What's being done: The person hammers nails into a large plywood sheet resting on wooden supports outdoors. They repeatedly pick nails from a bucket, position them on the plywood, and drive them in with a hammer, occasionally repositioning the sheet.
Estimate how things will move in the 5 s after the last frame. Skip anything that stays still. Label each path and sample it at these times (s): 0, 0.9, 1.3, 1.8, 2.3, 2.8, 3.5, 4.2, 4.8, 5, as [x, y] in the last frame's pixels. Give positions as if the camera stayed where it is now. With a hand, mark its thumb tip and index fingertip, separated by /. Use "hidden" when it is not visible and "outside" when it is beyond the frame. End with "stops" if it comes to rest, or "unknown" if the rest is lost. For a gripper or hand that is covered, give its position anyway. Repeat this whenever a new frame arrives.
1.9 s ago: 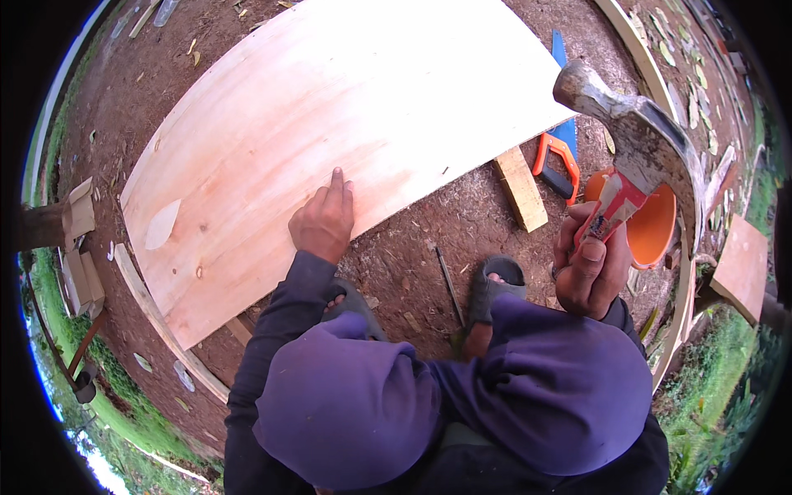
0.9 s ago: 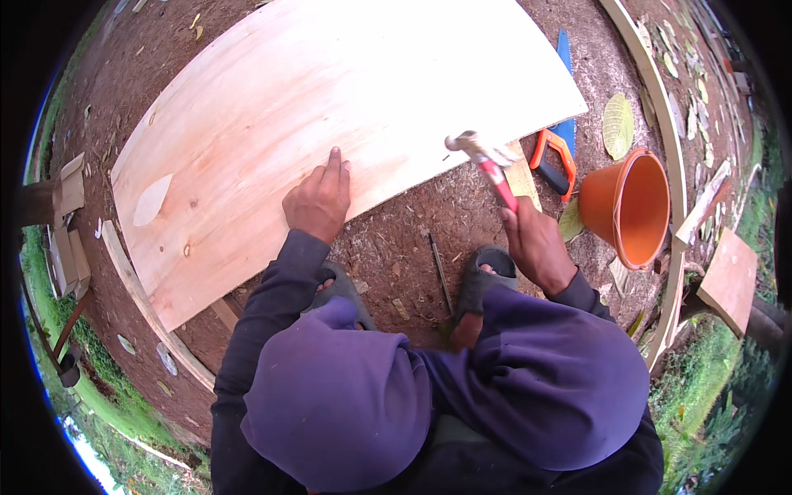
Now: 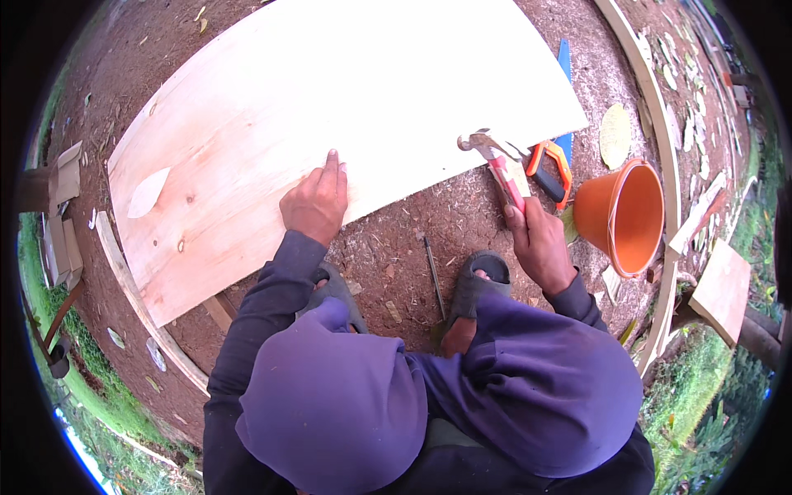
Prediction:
red-handled claw hammer: [501, 171] [500, 186] [375, 181] [306, 248] [259, 285] [179, 311] [192, 296] [153, 313] [126, 322] [152, 317]
single steel nail: hidden hidden hidden [323, 304] [303, 338] [165, 333] [158, 314] stops
left hand: [340, 165]/[332, 149] [339, 163]/[330, 155] [325, 186]/[349, 191] [304, 281]/[320, 289] [307, 333]/[316, 324] [171, 329]/[174, 323] [161, 315]/[166, 306] [166, 311]/[165, 307] stops
right hand: [516, 211]/[527, 211] [484, 225]/[493, 215] [374, 238]/[375, 223] [340, 290]/[341, 280] [291, 323]/[302, 314] [192, 325]/[197, 316] [205, 314]/[212, 307] [170, 329]/[175, 322] [148, 342]/[150, 333] [169, 329]/[171, 320]

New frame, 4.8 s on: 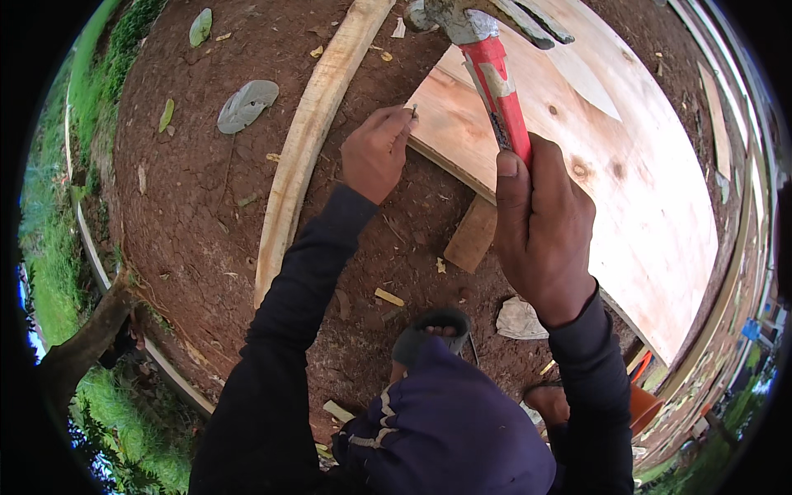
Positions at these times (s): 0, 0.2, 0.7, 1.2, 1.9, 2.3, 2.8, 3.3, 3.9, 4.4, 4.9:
red-handled claw hammer: [495, 84] [467, 126] [507, 184] [456, 237] [458, 221] [474, 117] [459, 138] [475, 116] [490, 180] [488, 194] [436, 292]
left hand: [409, 122]/[407, 113] [414, 122]/[410, 111] [403, 138]/[417, 102] [394, 133]/[413, 113] [396, 130]/[413, 111] [405, 134]/[417, 110] [405, 135]/[417, 113] [398, 133]/[415, 112] [400, 134]/[413, 105] [458, 54]/[429, 81] [452, 55]/[436, 83]
right hand: [493, 164]/[509, 164] [480, 179]/[499, 183] [508, 229]/[514, 237] [484, 269]/[487, 246] [485, 277]/[485, 246] [487, 213]/[498, 208] [492, 218]/[502, 207] [500, 209]/[514, 207] [497, 249]/[511, 253] [493, 257]/[509, 258] [483, 277]/[497, 264]

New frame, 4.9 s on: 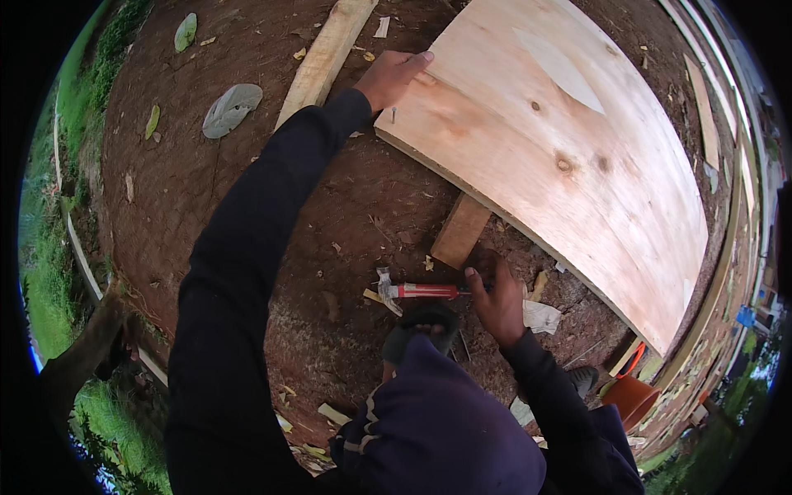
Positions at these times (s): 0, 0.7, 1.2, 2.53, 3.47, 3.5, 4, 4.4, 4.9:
red-handled claw hammer: [423, 291] [421, 297] [422, 297] [569, 90] [711, 149] [596, 112] [436, 139] [644, 143] [443, 146]
short brown wooden block: [460, 231] [399, 183] [378, 155] stops
left hand: [432, 54]/[416, 83] [432, 51]/[428, 76] [432, 55]/[412, 82] [430, 61]/[419, 77] [434, 62]/[420, 84] [438, 60]/[422, 84] [441, 59]/[437, 75] [445, 58]/[438, 78] [439, 56]/[422, 76]
right hand: [469, 274]/[483, 260] [412, 221]/[417, 200] [448, 308]/[457, 286] [514, 214]/[515, 204] [568, 214]/[543, 204] [517, 215]/[518, 213] [507, 219]/[515, 217] [530, 220]/[531, 213] [493, 221]/[503, 224]

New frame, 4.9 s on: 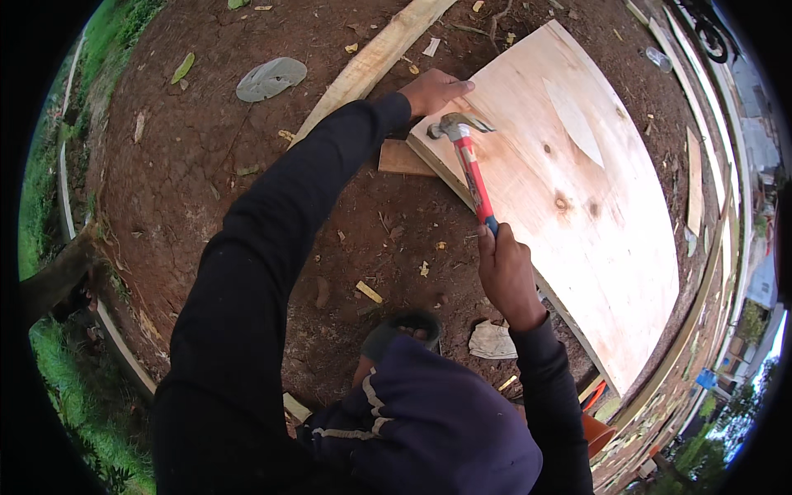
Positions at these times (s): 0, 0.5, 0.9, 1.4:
red-handled claw hammer: [470, 163] [454, 171] [427, 233] [415, 278]
left hand: [472, 88]/[451, 102] [472, 90]/[455, 103] [461, 83]/[447, 105] [379, 99]/[359, 117]
right hand: [501, 233]/[504, 240] [475, 240]/[488, 246] [452, 287]/[468, 277] [478, 276]/[483, 268]

